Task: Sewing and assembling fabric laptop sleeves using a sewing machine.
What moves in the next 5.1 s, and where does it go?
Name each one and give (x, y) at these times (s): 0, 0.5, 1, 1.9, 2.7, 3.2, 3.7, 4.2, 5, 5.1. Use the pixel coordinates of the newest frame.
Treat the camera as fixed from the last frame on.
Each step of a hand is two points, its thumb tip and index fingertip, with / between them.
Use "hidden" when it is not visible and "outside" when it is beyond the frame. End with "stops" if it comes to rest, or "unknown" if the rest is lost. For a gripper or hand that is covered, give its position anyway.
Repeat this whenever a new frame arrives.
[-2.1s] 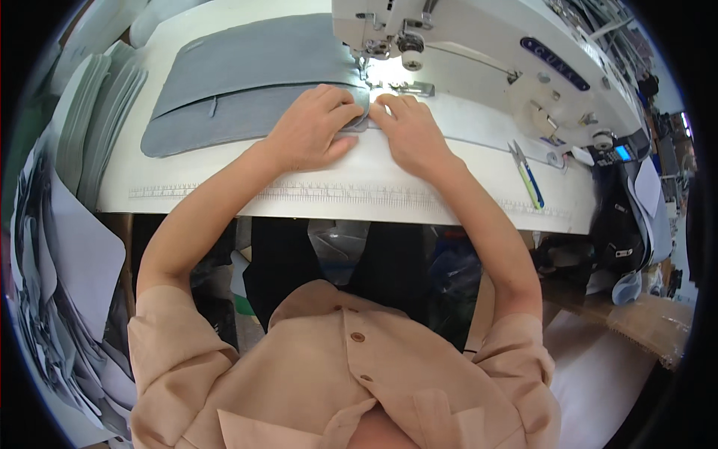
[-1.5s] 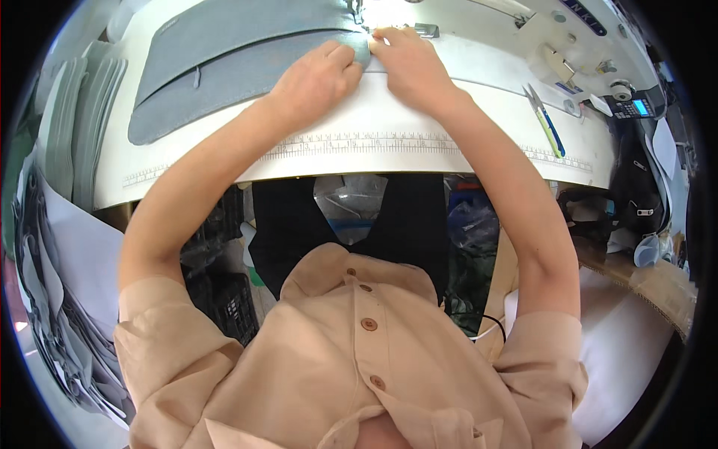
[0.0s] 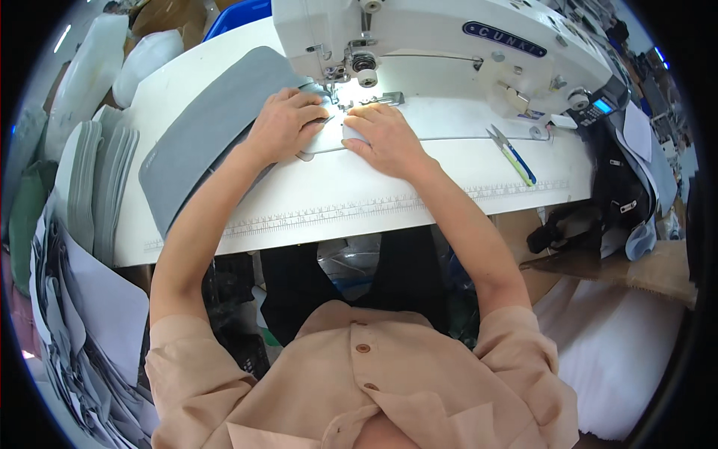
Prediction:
grey padded laptop sleeve: (222, 129) (241, 196) (247, 199) (99, 174) (125, 163) (146, 178) (194, 216) (241, 236) (242, 244) (236, 249)
left hand: (317, 126)/(322, 114) (337, 129)/(328, 112) (339, 142)/(338, 120) (72, 94)/(78, 83) (75, 124)/(78, 114) (89, 136)/(95, 123) (195, 107)/(196, 91) (209, 158)/(203, 150) (188, 164)/(197, 158) (197, 174)/(204, 169)
right hand: (347, 145)/(349, 125) (352, 141)/(348, 123) (363, 133)/(360, 119) (366, 135)/(363, 121) (350, 135)/(350, 127) (221, 112)/(221, 108) (230, 132)/(233, 129) (242, 152)/(245, 154) (244, 165)/(245, 166) (242, 165)/(242, 166)

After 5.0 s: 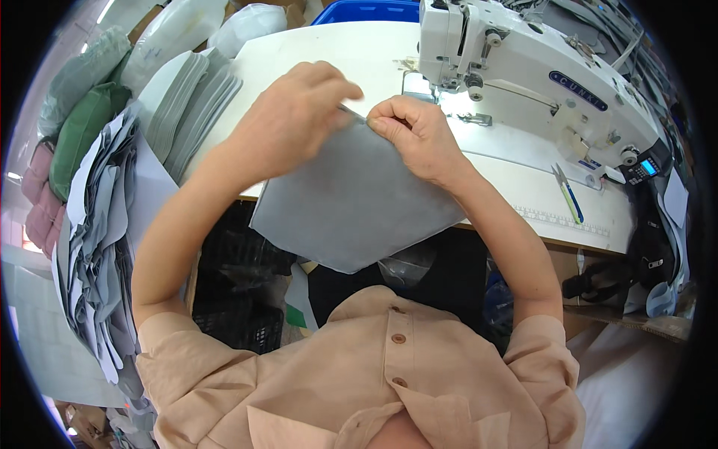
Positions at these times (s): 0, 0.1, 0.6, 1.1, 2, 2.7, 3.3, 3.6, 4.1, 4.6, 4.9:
grey padded laptop sleeve: (348, 189) (345, 189) (352, 193) (345, 194) (343, 194) (398, 195) (376, 197) (377, 192) (375, 197) (355, 196) (334, 171)
left hand: (335, 102)/(342, 102) (341, 113)/(347, 112) (341, 126)/(339, 127) (331, 124)/(339, 113) (344, 119)/(335, 117) (254, 223)/(263, 217) (268, 229)/(281, 208) (270, 227)/(271, 201) (263, 193)/(278, 189) (250, 182)/(259, 183) (250, 135)/(245, 126)
right hand: (375, 124)/(372, 126) (373, 124)/(370, 126) (369, 125)/(366, 125) (366, 134)/(360, 130) (367, 130)/(367, 126) (461, 108)/(459, 110) (485, 111)/(479, 113) (484, 111)/(478, 116) (485, 113)/(481, 118) (473, 119)/(471, 127) (441, 123)/(443, 133)

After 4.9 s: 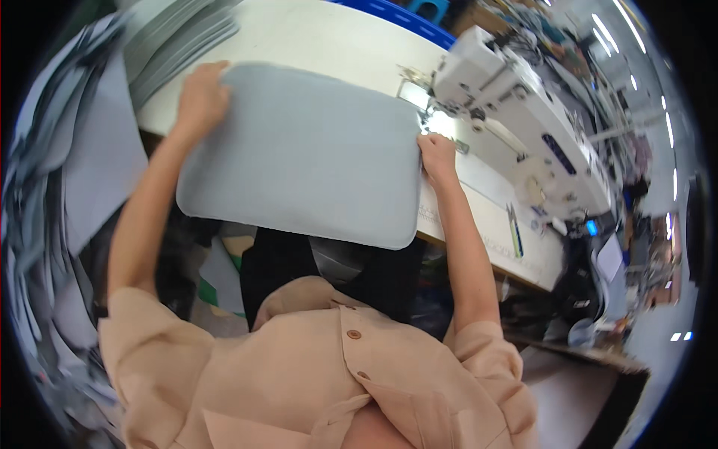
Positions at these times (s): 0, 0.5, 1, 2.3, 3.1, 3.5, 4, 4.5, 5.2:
grey padded laptop sleeve: (305, 152) (314, 157) (322, 147) (315, 118) (291, 183) (299, 177) (322, 173) (317, 187) (328, 177)
left hand: (233, 86)/(232, 74) (400, 145)/(405, 134) (409, 143)/(412, 136) (409, 119)/(406, 116) (274, 108)/(265, 93) (263, 89)/(254, 91) (300, 111)/(284, 100) (363, 148)/(355, 128) (358, 126)/(356, 117)
right hand: (419, 138)/(416, 148) (412, 150)/(414, 144) (421, 161)/(422, 158) (425, 150)/(424, 150) (352, 175)/(356, 141) (371, 189)/(375, 167) (394, 141)/(385, 133) (385, 156)/(386, 158) (381, 133)/(382, 143)

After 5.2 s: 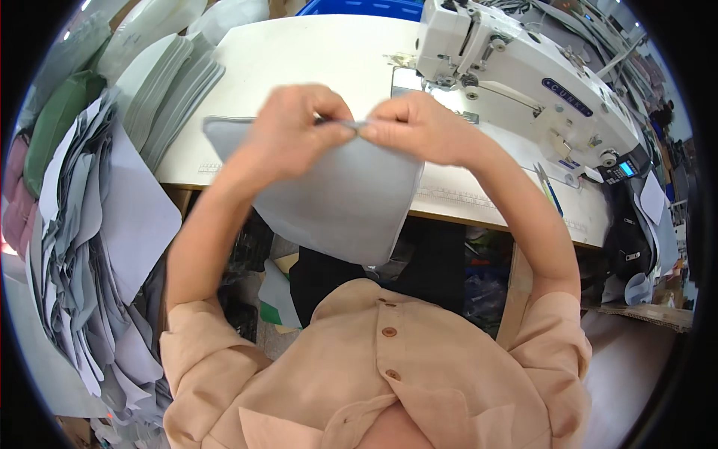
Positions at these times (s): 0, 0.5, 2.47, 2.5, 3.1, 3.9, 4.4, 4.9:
grey padded laptop sleeve: (331, 185) (316, 129) (348, 83) (349, 84) (348, 79) (354, 69) (361, 48) (411, 52)
left hand: (343, 129)/(340, 121) (404, 139)/(405, 129) (416, 120)/(417, 113) (415, 119)/(417, 113) (411, 113)/(412, 106) (395, 108)/(394, 103) (338, 106)/(335, 91) (368, 87)/(363, 84)
right hand: (367, 129)/(376, 137) (419, 127)/(415, 143) (429, 132)/(428, 117) (429, 133)/(428, 117) (429, 133)/(427, 121) (425, 138)/(429, 131) (436, 133)/(439, 131) (447, 124)/(445, 116)

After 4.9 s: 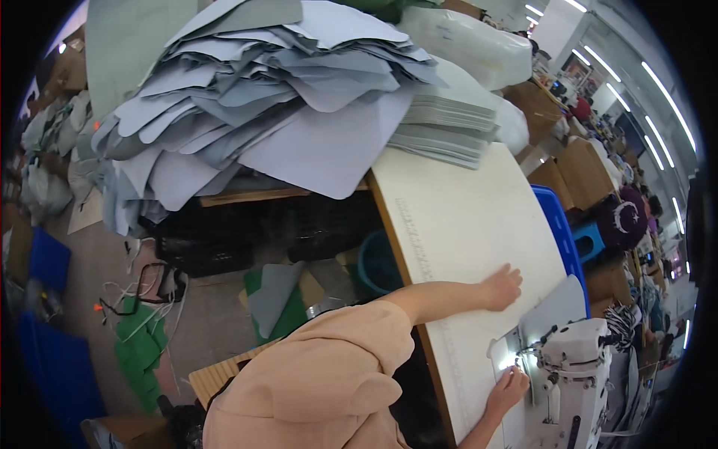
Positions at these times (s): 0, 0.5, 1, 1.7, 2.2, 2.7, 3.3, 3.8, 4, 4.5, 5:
grey zippered MOCA sleeve panel: (309, 22) (309, 22) (274, 24) outside (498, 308) (416, 293) (417, 290) (419, 293) (419, 289) (435, 282) (439, 287)
left hand: (511, 302)/(511, 296) (469, 192)/(468, 189) (235, 35)/(208, 30) outside (475, 270)/(468, 257) (449, 168)/(441, 166) (446, 184)/(444, 178) (492, 328)/(490, 318) (499, 321)/(495, 312) (507, 307)/(503, 298) (505, 316)/(504, 305)
right hand: (510, 375)/(515, 370) (510, 376)/(514, 372) (514, 368)/(515, 370) (515, 363)/(525, 362) (469, 356)/(506, 340) (528, 439)/(511, 392) (490, 371)/(486, 358) (502, 362)/(499, 359) (477, 383)/(482, 375) (478, 380)/(489, 368) (485, 379)/(493, 371)

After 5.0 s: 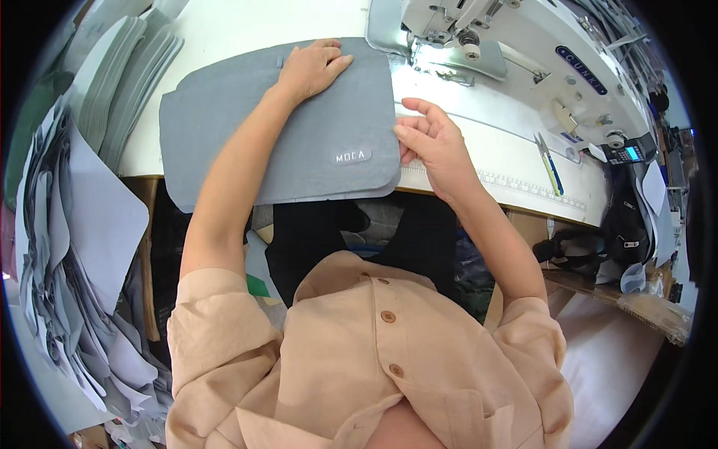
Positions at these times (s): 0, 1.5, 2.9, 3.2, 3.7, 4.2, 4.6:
left hand: (347, 60)/(338, 55) (348, 53)/(340, 53) (343, 68)/(331, 76) (347, 69)/(335, 74) (350, 71)/(338, 74) (352, 79)/(335, 81) (362, 90)/(373, 88)
right hand: (397, 128)/(398, 109) (333, 205)/(324, 174) (297, 173)/(291, 145) (311, 153)/(309, 135) (382, 109)/(386, 90) (359, 149)/(361, 145) (361, 165)/(358, 154)

